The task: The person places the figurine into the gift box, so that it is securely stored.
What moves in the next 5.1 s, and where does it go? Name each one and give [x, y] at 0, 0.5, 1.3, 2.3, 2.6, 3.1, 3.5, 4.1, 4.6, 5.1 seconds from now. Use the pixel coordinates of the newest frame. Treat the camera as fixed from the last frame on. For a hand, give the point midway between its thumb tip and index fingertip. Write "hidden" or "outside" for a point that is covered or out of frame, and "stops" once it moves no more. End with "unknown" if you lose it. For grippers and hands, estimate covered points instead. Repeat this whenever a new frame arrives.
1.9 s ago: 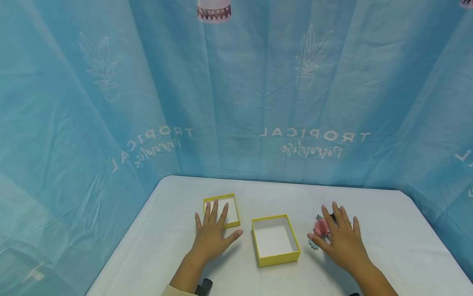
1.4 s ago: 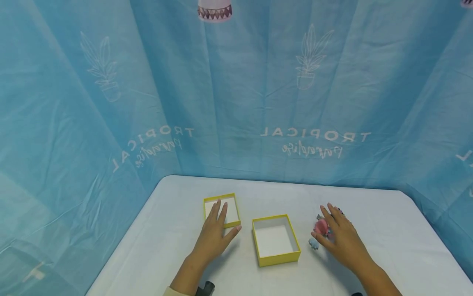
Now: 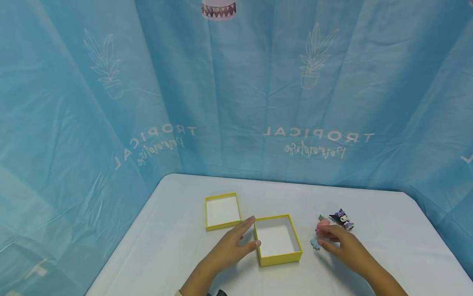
left hand: [250, 226] [252, 229] [250, 229] [256, 235] stops
right hand: [309, 234] [307, 238] [306, 244] [306, 251] [306, 251] [305, 247] [305, 245] [302, 242] [302, 234] [299, 232]

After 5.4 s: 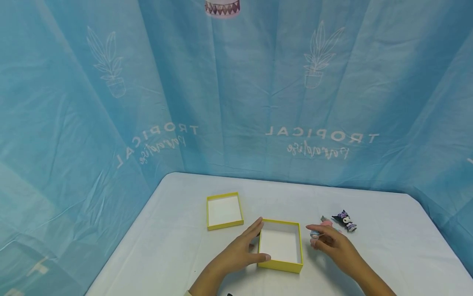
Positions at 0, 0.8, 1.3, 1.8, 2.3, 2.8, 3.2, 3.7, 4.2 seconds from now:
small light blue figurine: [315, 235] [308, 231] [303, 228] [295, 228] [288, 229] [281, 230] [276, 230] [271, 230] [268, 235]
right hand: [301, 232] [295, 229] [292, 227] [283, 227] [277, 227] [271, 228] [267, 228] [261, 230] [259, 235]

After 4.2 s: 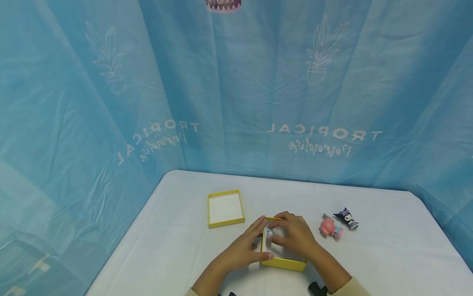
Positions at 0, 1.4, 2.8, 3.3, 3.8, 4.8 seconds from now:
right hand: [261, 233] [261, 237] [258, 230] [263, 225] [273, 217] [295, 213]

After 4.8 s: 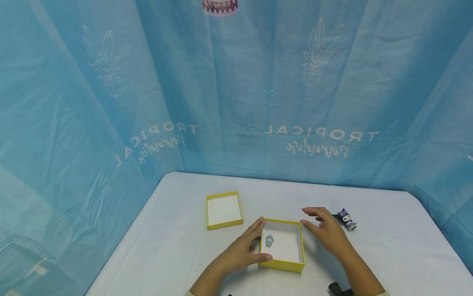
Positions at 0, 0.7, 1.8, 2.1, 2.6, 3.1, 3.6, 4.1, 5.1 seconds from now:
right hand: [293, 214] [306, 214] [316, 221] [316, 223] [316, 227] [315, 232] [313, 232] [314, 231] [309, 225]

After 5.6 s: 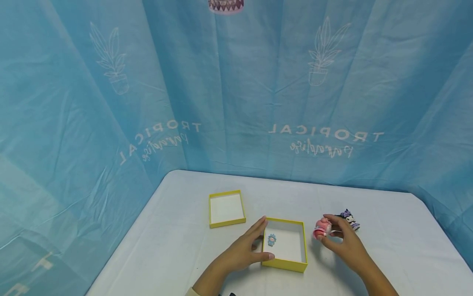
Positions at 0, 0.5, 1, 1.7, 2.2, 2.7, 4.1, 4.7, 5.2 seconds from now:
pink and white figurine: [322, 229] [320, 229] [318, 229] [312, 227] [307, 228] [299, 233] [283, 242] [281, 245] [280, 246]
right hand: [311, 223] [310, 225] [306, 224] [301, 223] [296, 225] [288, 229] [272, 241] [271, 244] [270, 246]

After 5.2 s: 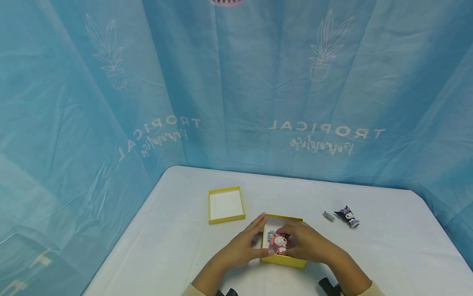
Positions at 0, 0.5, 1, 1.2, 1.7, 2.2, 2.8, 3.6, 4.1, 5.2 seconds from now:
right hand: [269, 243] [269, 243] [268, 243] [267, 243] [267, 243] [267, 242] [266, 240] [266, 232] [269, 229] [292, 214]

